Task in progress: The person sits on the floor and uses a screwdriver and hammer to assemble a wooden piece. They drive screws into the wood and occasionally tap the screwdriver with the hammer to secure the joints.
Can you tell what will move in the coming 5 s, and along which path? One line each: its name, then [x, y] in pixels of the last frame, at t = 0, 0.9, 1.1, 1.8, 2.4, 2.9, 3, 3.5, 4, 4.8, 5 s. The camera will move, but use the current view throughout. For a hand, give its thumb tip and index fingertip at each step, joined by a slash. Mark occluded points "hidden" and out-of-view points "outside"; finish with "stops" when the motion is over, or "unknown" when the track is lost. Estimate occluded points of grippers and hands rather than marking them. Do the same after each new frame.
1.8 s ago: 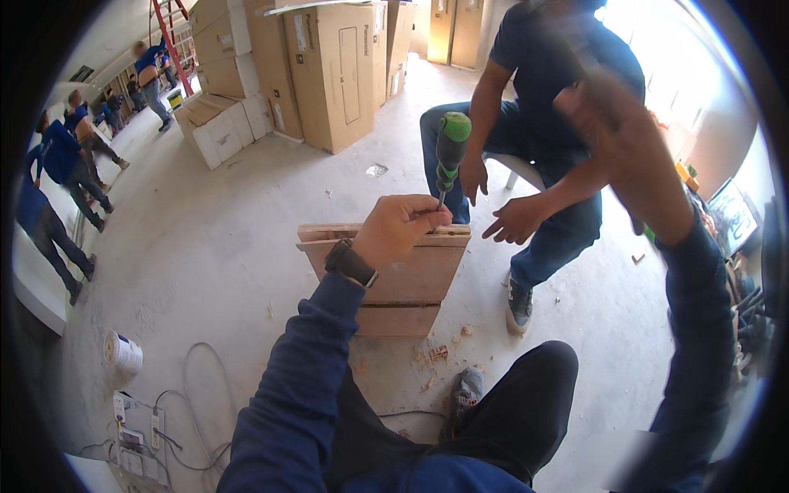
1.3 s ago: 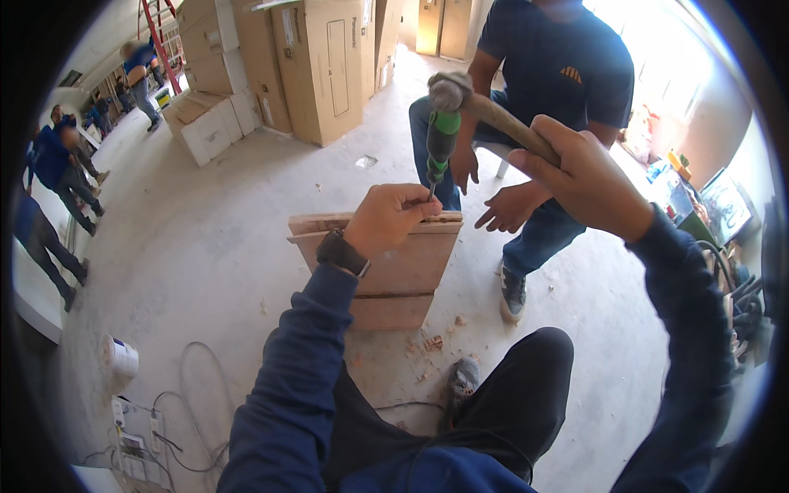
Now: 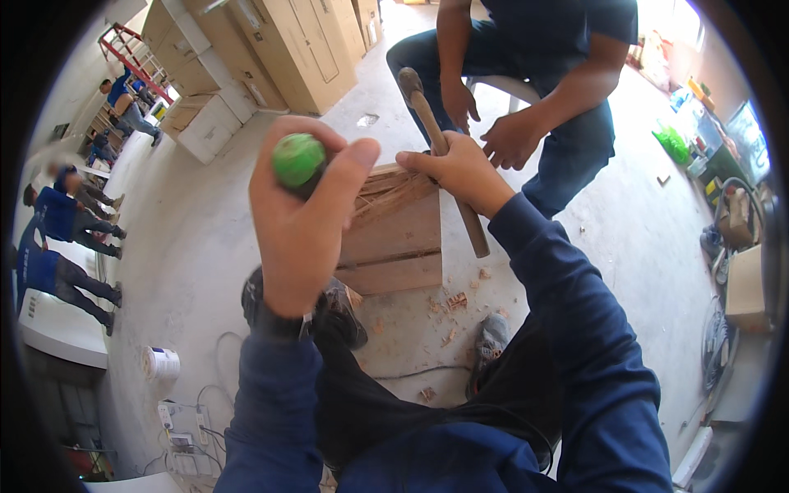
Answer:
green-handled screwdriver: [302, 170] [343, 228] [319, 198] [314, 193] [261, 235] [287, 286] [285, 290] [255, 302] [297, 319] [353, 275] [348, 271]
wooden-handled hammer: [441, 150] [442, 148] [451, 160] [478, 305] [472, 314] stops
grooved plywood board: [388, 232] [374, 235] [372, 235] [372, 229] [381, 233] [415, 290] [424, 303] [393, 322] [400, 320] [420, 310] [407, 323]
thin broken wood strip: [388, 197] [431, 365] [430, 374] stops
left hand: [380, 185]/[361, 182] [371, 230]/[343, 198] [344, 191]/[323, 170] [339, 188]/[315, 184] [291, 216]/[274, 202] [292, 242]/[288, 243] [292, 248]/[288, 247] [256, 260]/[253, 254] [291, 283]/[288, 284] [368, 262]/[349, 259] [362, 260]/[340, 253]
right hand: [400, 162]/[432, 161] [409, 154]/[438, 163] [428, 144]/[441, 163] [468, 308]/[482, 300] [418, 251]/[425, 261] [447, 233]/[446, 253] [449, 247]/[449, 266] [438, 293]/[430, 307] [423, 317]/[426, 325] [429, 342]/[427, 328] [409, 308]/[405, 312]

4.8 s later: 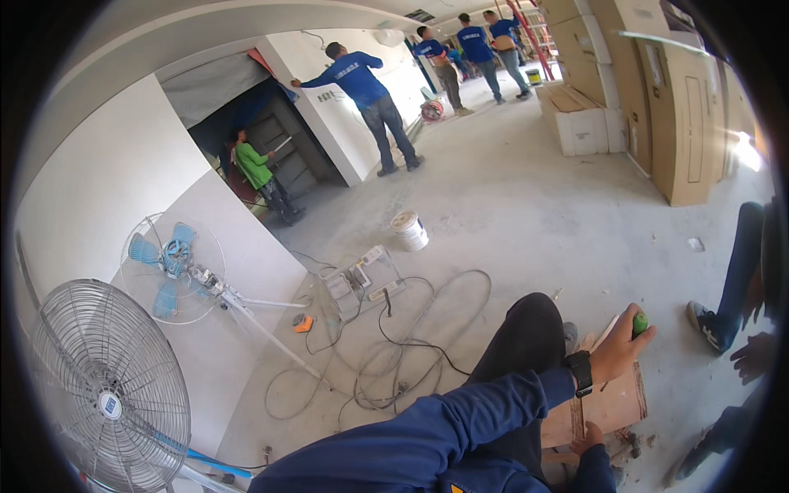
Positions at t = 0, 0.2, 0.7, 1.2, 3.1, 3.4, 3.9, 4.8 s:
green-handled screwdriver: [635, 330] [636, 325] [602, 416] [615, 413] [612, 414] [612, 416] stops
grooved plywood board: [598, 409] [591, 403] [596, 389] stops
left hand: [651, 333]/[641, 319] [649, 328]/[643, 310] [615, 408]/[610, 405] [623, 410]/[619, 419] [613, 415]/[607, 420] [612, 416]/[609, 418] [639, 396]/[640, 394] [634, 396]/[630, 394]
right hand: [573, 434]/[582, 425] [606, 396]/[598, 396] [610, 394]/[610, 389] [621, 409]/[620, 409] [614, 416]/[610, 410] [611, 416]/[610, 414] [614, 420]/[605, 416] [609, 418]/[597, 422]

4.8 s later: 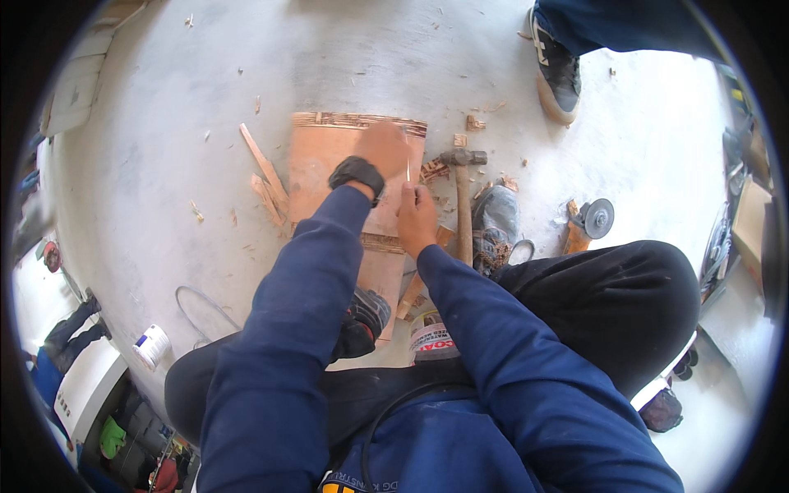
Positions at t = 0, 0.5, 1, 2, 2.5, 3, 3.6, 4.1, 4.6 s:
green-handled screwdriver: [408, 182] [391, 168] [420, 151] [393, 148] [397, 148] [366, 140] [381, 137] [362, 152] [388, 124]
left hand: [390, 135]/[383, 135] [386, 147]/[391, 151] [390, 132]/[399, 135] [383, 136]/[387, 147] [350, 126]/[348, 122] [330, 135]/[313, 123] [346, 137]/[326, 128] [334, 141]/[323, 120] [340, 140]/[327, 113]
right hand: [404, 184]/[401, 199] [390, 177]/[390, 162] [397, 137]/[393, 136] [393, 160]/[388, 146] [391, 155]/[392, 136] [370, 145]/[368, 144] [359, 128]/[363, 137] [359, 160]/[359, 147] [369, 125]/[372, 133]

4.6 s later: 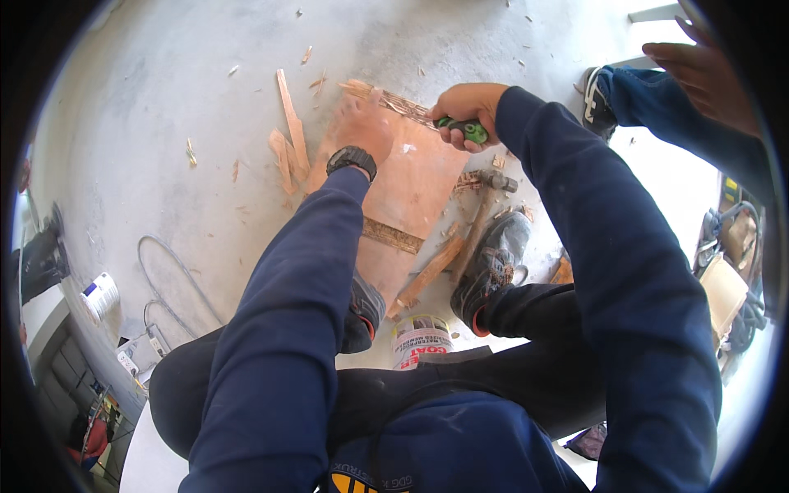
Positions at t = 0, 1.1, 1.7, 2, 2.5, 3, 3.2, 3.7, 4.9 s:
green-handled screwdriver: [450, 124] [450, 120] [408, 146] [435, 141] [423, 165] [425, 109] [424, 158] [422, 146] hidden
left hand: [381, 122]/[377, 90] [381, 121]/[384, 100] [383, 112]/[382, 96] [389, 101]/[383, 99] [422, 149]/[433, 160] [424, 107]/[423, 117] [424, 159]/[415, 167] [429, 148]/[421, 154] [429, 134]/[431, 131]
right hand: [430, 119]/[431, 127] [427, 115]/[436, 123] [412, 150]/[421, 125] [431, 148]/[432, 131] [421, 177]/[427, 157] [418, 135]/[428, 111] [402, 200]/[423, 172] [400, 198]/[421, 170] [437, 194]/[441, 183]

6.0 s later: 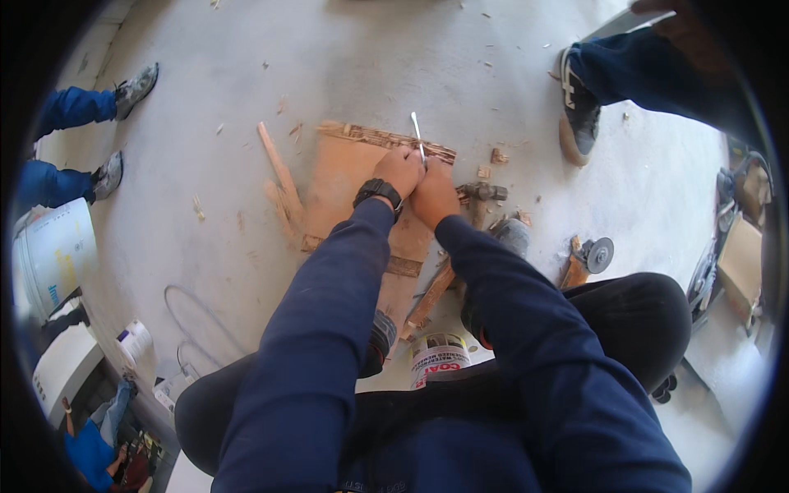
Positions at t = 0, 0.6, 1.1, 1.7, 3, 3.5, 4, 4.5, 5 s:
green-handled screwdriver: [422, 154] [429, 197] [430, 179] [434, 190] [440, 204] [434, 195] [452, 193] [450, 195] [368, 182]
left hand: [418, 157]/[414, 165] [430, 185]/[419, 187] [433, 181]/[423, 181] [438, 185]/[427, 187] [432, 183]/[430, 188] [437, 174]/[431, 183] [443, 182]/[438, 182] [417, 133]/[413, 135] [361, 169]/[372, 181]
right hand: [409, 177]/[418, 165] [416, 214]/[423, 202] [400, 220]/[428, 201] [399, 232]/[431, 205] [438, 217]/[438, 222] [423, 206]/[428, 203] [438, 211]/[442, 205] [440, 191]/[445, 184] [368, 189]/[370, 187]

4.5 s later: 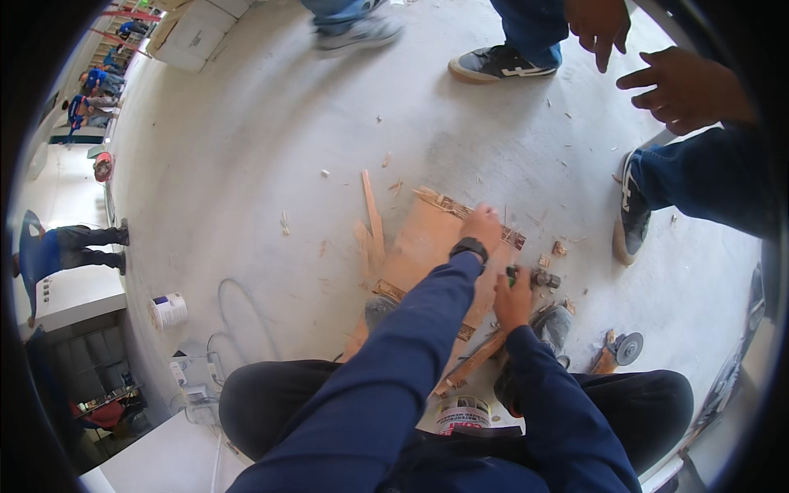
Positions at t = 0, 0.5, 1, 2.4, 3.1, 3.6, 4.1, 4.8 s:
green-handled screwdriver: [512, 276] [445, 248] [465, 238] [437, 221] [440, 229] [441, 225] [435, 195] [448, 238]
left hand: [495, 215]/[491, 216] [441, 236]/[448, 249] [450, 214]/[461, 222] [442, 220]/[442, 229] [442, 230]/[438, 236] [442, 222]/[440, 230] [438, 193]/[436, 203] [453, 230]/[448, 233]
right hand: [504, 271]/[509, 265] [445, 255]/[446, 254] [452, 217]/[457, 241] [429, 263]/[441, 245] [431, 261]/[444, 251] [432, 252]/[442, 249] [433, 226]/[442, 220] [440, 261]/[449, 246]

